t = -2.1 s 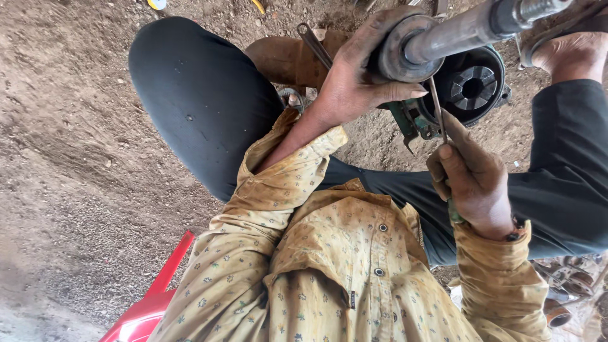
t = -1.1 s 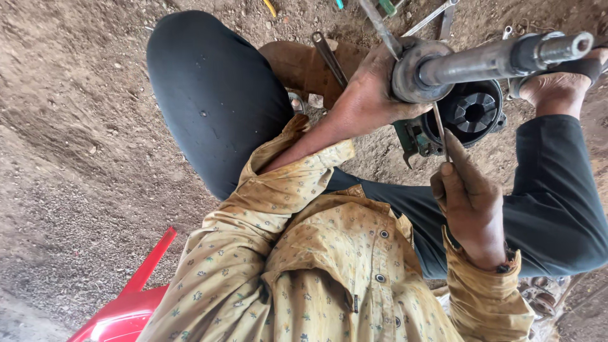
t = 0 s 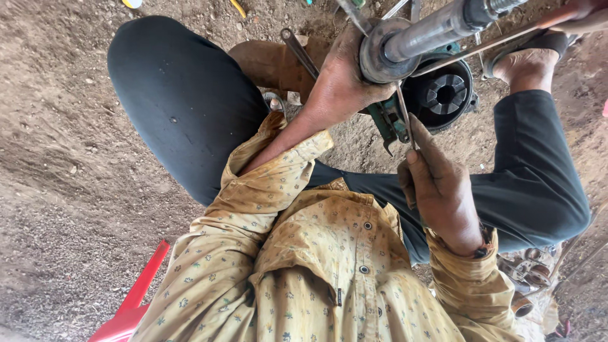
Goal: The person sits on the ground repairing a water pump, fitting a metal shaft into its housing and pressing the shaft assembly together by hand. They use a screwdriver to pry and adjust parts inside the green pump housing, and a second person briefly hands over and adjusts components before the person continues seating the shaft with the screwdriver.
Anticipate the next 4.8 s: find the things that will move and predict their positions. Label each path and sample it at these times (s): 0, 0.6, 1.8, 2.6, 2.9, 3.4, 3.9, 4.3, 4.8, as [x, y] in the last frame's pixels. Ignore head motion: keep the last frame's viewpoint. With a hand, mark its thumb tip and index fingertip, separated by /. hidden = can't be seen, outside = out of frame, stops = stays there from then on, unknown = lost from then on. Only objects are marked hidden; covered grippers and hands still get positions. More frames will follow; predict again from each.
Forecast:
metal pump shaft with cylindrical rotor: [397, 48] [389, 49] [371, 47] [361, 52] [362, 56] [377, 50] [384, 55] [388, 53] [387, 26]
green-handled screwdriver: [415, 152] [406, 152] [398, 154] [385, 153] [382, 153] [384, 147] [383, 148] [382, 148] [403, 127]
left hand: [395, 85]/[385, 25] [391, 87]/[381, 31] [382, 88]/[373, 35] [370, 93]/[364, 49] [374, 92]/[364, 45] [381, 89]/[367, 31] [381, 93]/[371, 31] [385, 90]/[372, 32] [391, 66]/[365, 8]
right hand: [410, 156]/[411, 120] [399, 154]/[408, 119] [391, 159]/[401, 121] [378, 162]/[393, 122] [378, 161]/[391, 125] [379, 151]/[390, 120] [381, 150]/[389, 117] [383, 148]/[385, 120] [398, 140]/[396, 118]

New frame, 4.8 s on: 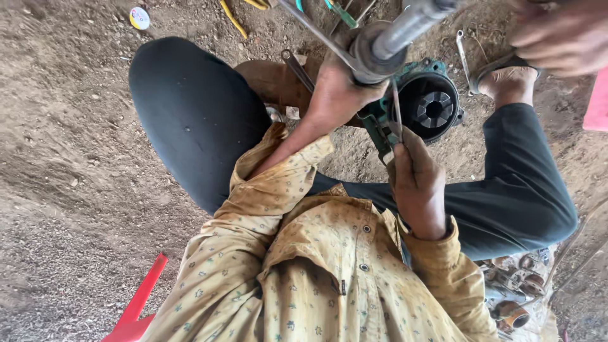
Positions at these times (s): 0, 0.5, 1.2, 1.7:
metal pump shaft with cylindrical rotor: [383, 48] [387, 59] stops
green-handled screwdriver: [399, 138] [391, 138] stops
left hand: [387, 82]/[363, 32] [387, 91]/[374, 36] [380, 97]/[372, 69] [380, 101]/[378, 85]
right hand: [395, 150]/[392, 129] [385, 143]/[386, 124] [387, 148]/[391, 122] [384, 143]/[386, 120]

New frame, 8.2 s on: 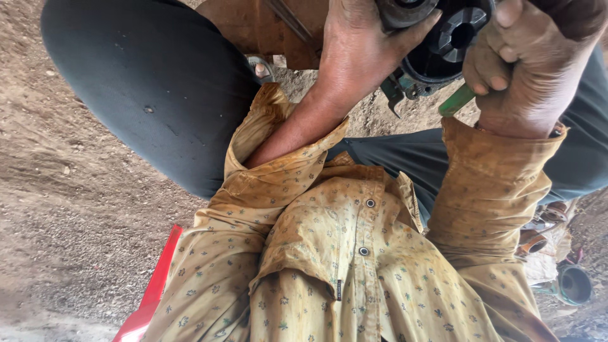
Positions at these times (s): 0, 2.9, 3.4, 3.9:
green-handled screwdriver: [467, 91] [424, 114] [416, 125] [466, 144]
right hand: [505, 13]/[509, 36] [394, 100]/[376, 78] [422, 114]/[426, 73] [443, 122]/[425, 117]

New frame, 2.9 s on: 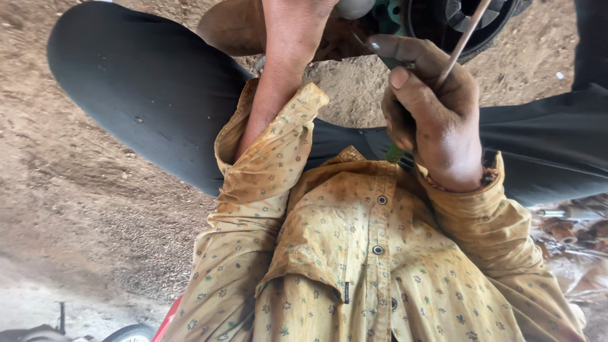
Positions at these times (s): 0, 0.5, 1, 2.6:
green-handled screwdriver: [440, 84] [434, 99] [501, 115] [444, 24]
right hand: [399, 72]/[377, 49] [439, 84]/[442, 33] [468, 91]/[445, 88] [411, 27]/[416, 21]

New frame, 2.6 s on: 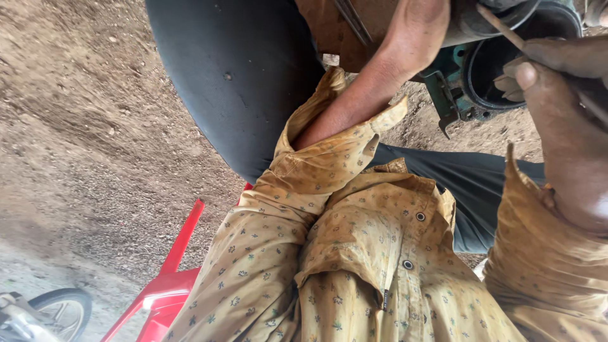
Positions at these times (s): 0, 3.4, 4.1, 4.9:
green-handled screwdriver: [556, 76] outside outside [594, 156]
right hand: [523, 70]/[522, 64] outside outside [543, 87]/[556, 91]

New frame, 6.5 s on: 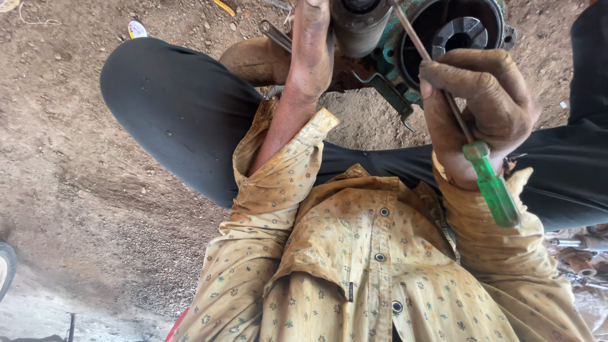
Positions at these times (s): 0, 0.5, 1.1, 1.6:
metal pump shaft with cylindrical rotor: [359, 16] [346, 17] [353, 18] [358, 21]
green-handled screwdriver: [461, 123] [464, 123] [461, 108] [495, 108]
left hand: [306, 6]/outside [287, 1]/outside [325, 8]/outside [351, 16]/outside
right hand: [428, 78]/[429, 75] [414, 77]/[422, 81] [411, 61]/[425, 61] [456, 35]/[450, 24]

